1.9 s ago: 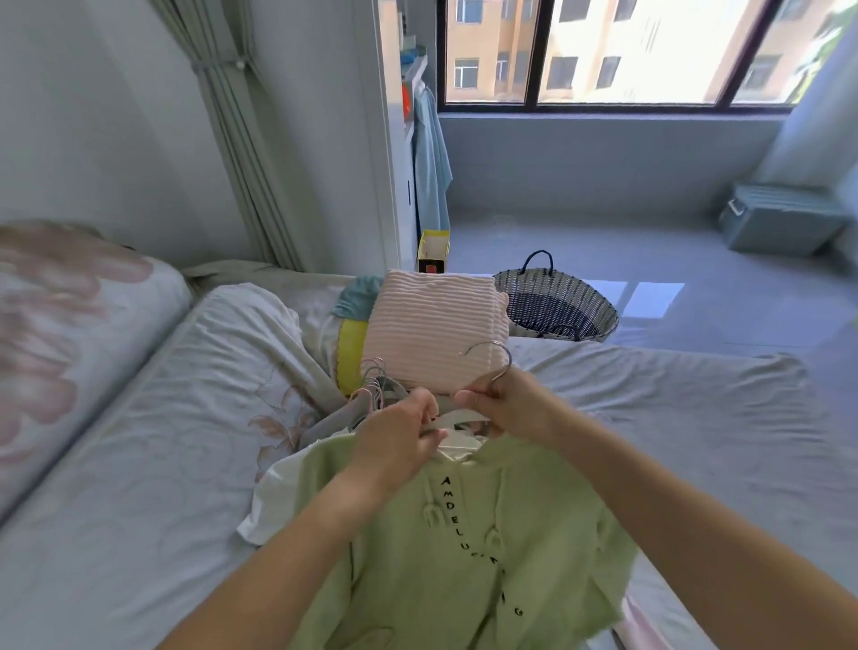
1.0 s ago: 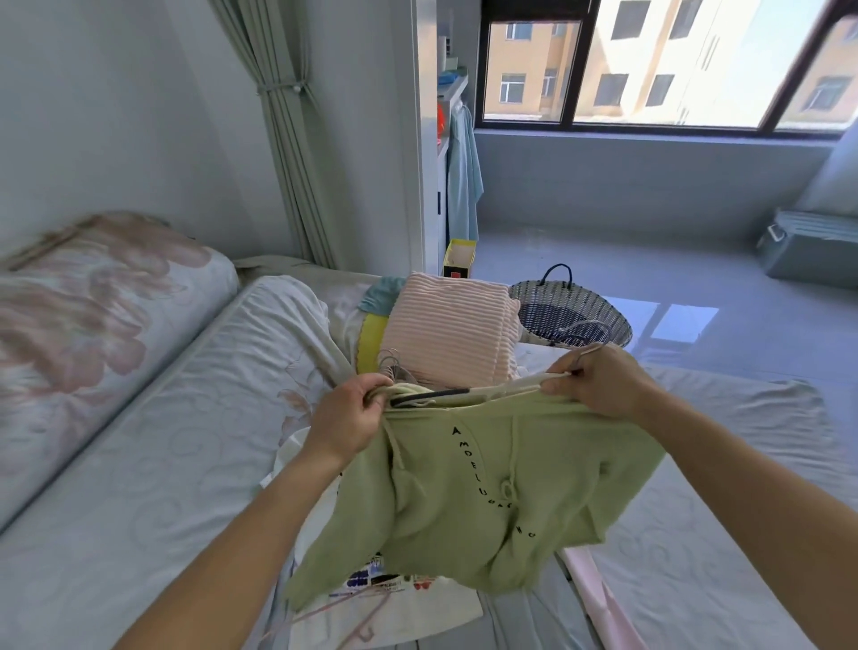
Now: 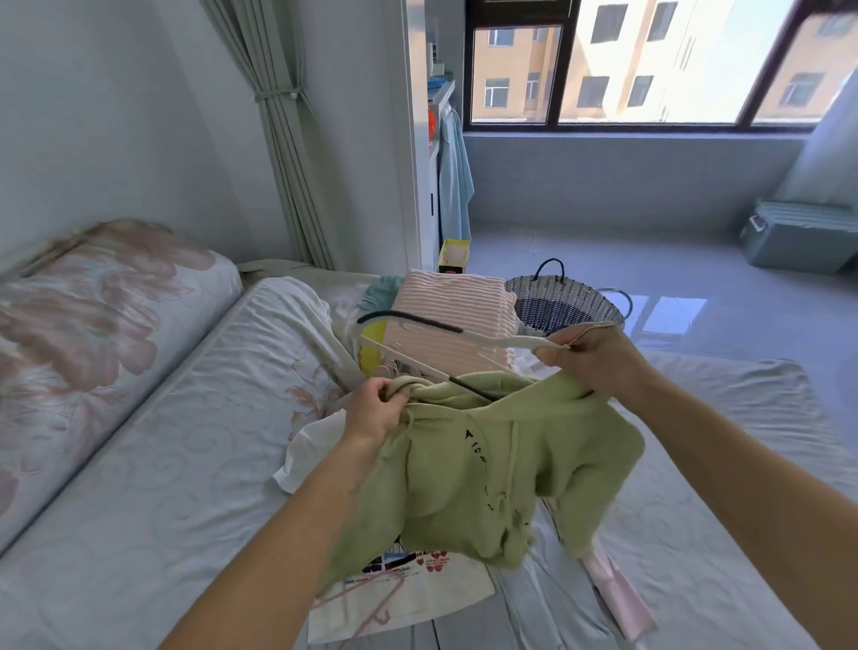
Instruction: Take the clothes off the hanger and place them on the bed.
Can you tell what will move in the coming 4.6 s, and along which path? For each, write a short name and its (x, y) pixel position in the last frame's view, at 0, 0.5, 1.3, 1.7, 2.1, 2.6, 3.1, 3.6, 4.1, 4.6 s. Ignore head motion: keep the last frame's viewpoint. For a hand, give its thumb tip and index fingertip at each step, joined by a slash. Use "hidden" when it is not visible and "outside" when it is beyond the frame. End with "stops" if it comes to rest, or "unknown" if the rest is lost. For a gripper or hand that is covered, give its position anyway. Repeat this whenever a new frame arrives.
green hoodie: (476, 469) (471, 502) (585, 390) (584, 454) stops
white hanger with black grips: (503, 355) (540, 334) outside (850, 339) (628, 389) (337, 574) (272, 648) (265, 637) (248, 585) (259, 548)
pink hanger: (365, 592) (365, 592) (365, 592) (365, 592) (365, 592) (365, 592) (365, 592) (289, 611) (249, 562) (259, 537)
left hand: (408, 390)/(403, 394) (462, 400)/(457, 399) (643, 247)/(616, 242) (690, 311)/(671, 288) (556, 397)/(552, 404) (311, 609)/(317, 621) outside outside (208, 615)/(217, 635) (334, 471)/(309, 464)
right hand: (534, 348)/(538, 347) (567, 321)/(568, 316) outside (778, 344)/(795, 345) (587, 396)/(594, 394) (451, 530)/(455, 503) (423, 593)/(427, 568) (434, 583)/(439, 560) (449, 568)/(454, 548) (445, 542)/(449, 522)

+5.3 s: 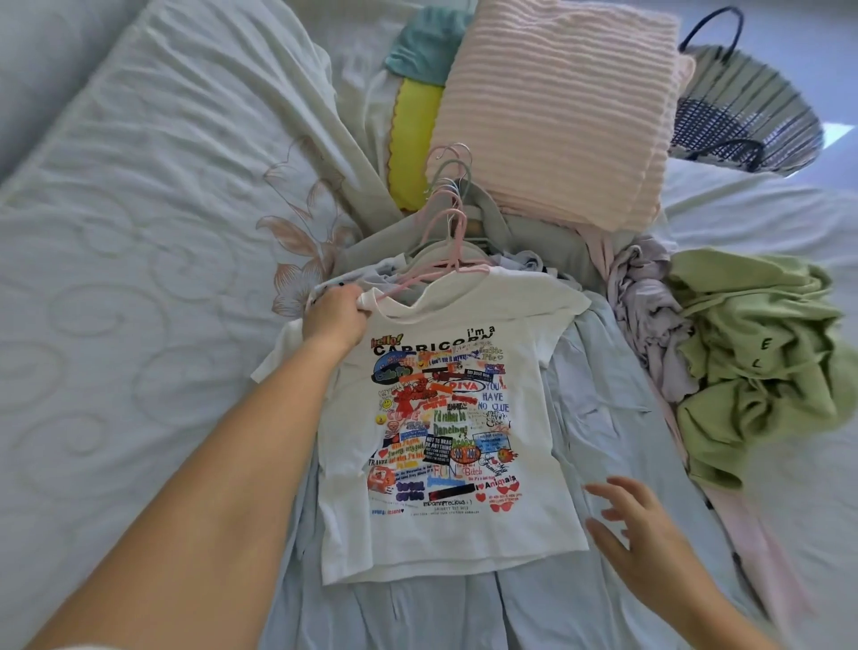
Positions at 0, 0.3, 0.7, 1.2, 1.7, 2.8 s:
white printed T-shirt: (440, 415) (445, 430) (585, 534) outside outside outside
pink hanger: (440, 272) (471, 293) (737, 408) hidden hidden hidden
left hand: (368, 299)/(365, 299) (403, 336)/(395, 336) (534, 495)/(507, 442) (568, 393)/(657, 429) outside unknown
right hand: (585, 525)/(581, 492) (578, 484)/(586, 437) (790, 344)/(819, 387) unknown

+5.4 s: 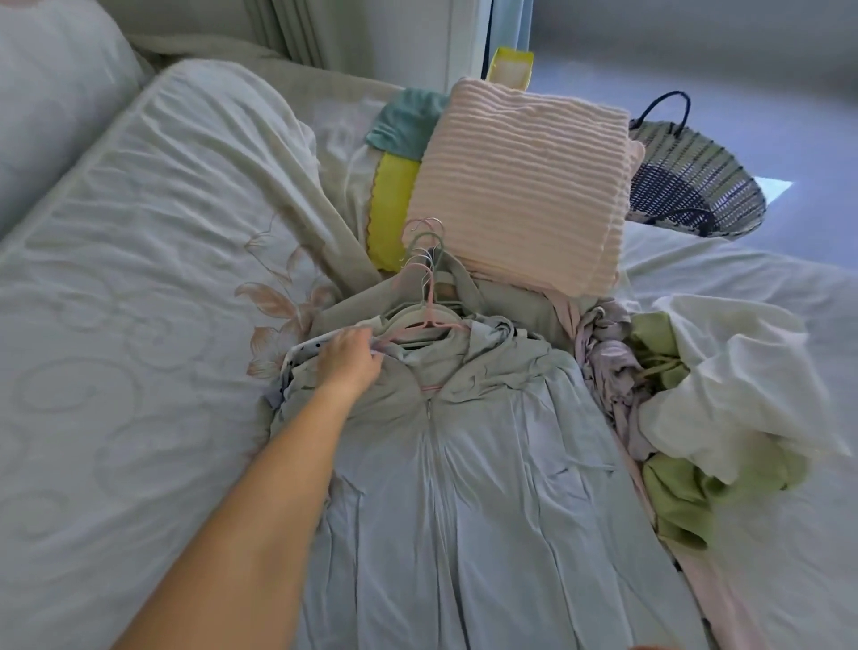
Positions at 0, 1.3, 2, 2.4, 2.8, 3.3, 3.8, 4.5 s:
light gray zip jacket: hidden hidden (586, 255) (629, 211) (674, 318) (755, 311) (592, 338) (821, 303)

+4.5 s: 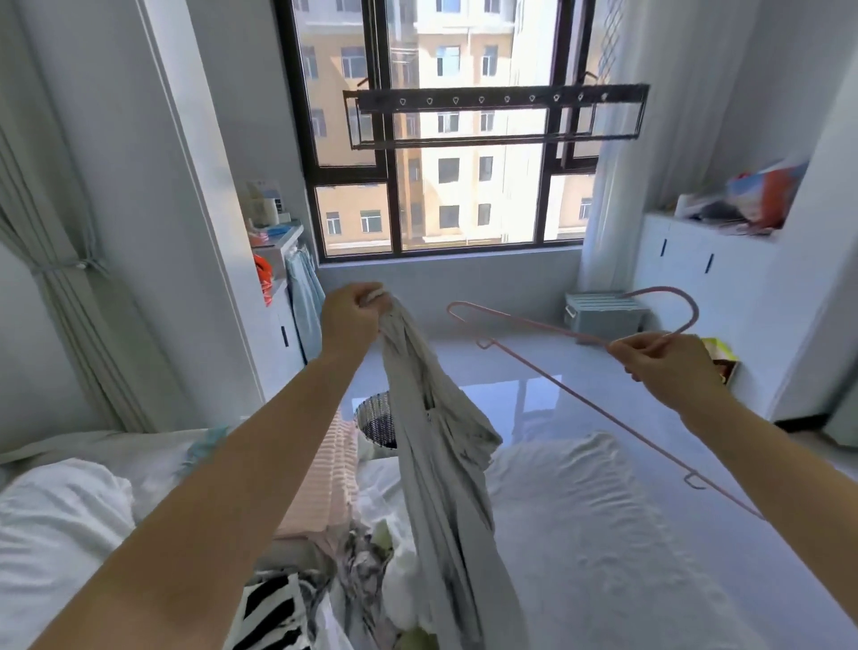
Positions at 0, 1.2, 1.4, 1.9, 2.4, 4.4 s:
light gray zip jacket: (449, 482) (453, 546) stops
pink hanger: (603, 382) outside outside outside outside hidden
left hand: (387, 298)/(380, 286) outside outside outside outside unknown
right hand: (611, 344)/(611, 352) outside outside outside outside unknown

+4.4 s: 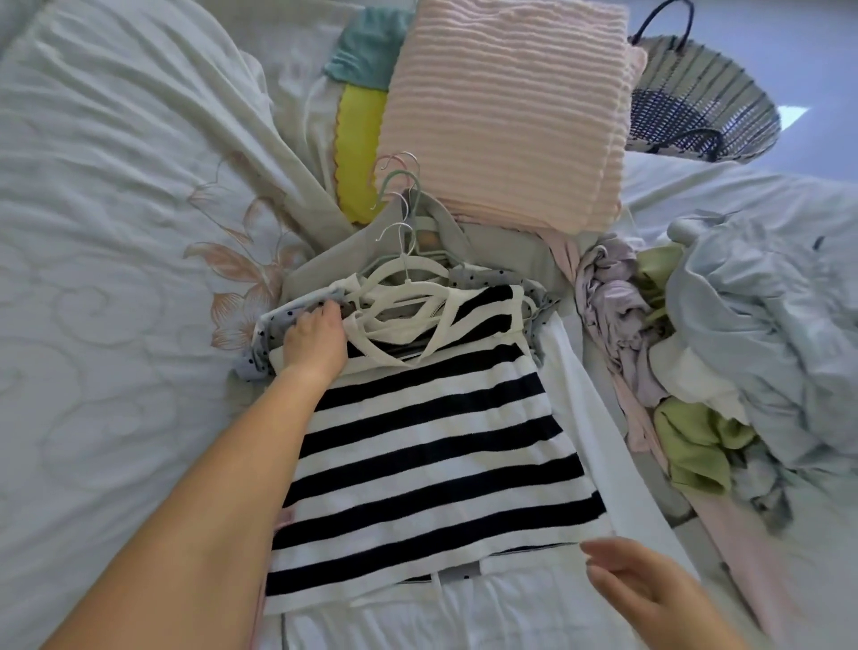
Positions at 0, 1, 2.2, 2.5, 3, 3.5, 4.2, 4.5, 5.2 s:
black and white striped vest: hidden (505, 452) outside outside (789, 357) (762, 384) stops
white hanger with black grips: hidden (567, 276) outside hidden hidden outside (364, 587) outside outside

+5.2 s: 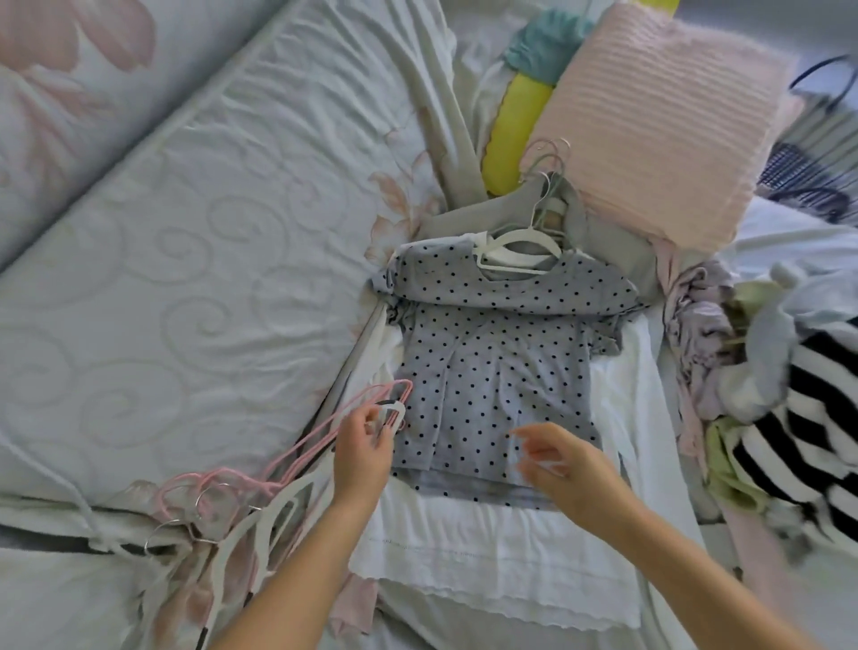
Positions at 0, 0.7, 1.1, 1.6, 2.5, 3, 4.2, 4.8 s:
white hanger with black grips: (302, 516) (346, 461) stops
gray polka-dot top: (499, 362) (496, 376) (507, 376) (612, 367) outside outside (776, 398) (776, 398)
white hanger with black grips: (519, 249) (518, 250) (545, 264) (728, 206) hidden hidden outside (330, 540)
left hand: (388, 422)/(386, 414) (457, 255)/(456, 242) (475, 268)/(478, 270) (609, 179)/(617, 168) outside unknown
right hand: (520, 462)/(512, 432) (639, 425)/(641, 397) (642, 422)/(646, 390) (728, 214)/(729, 207) unknown

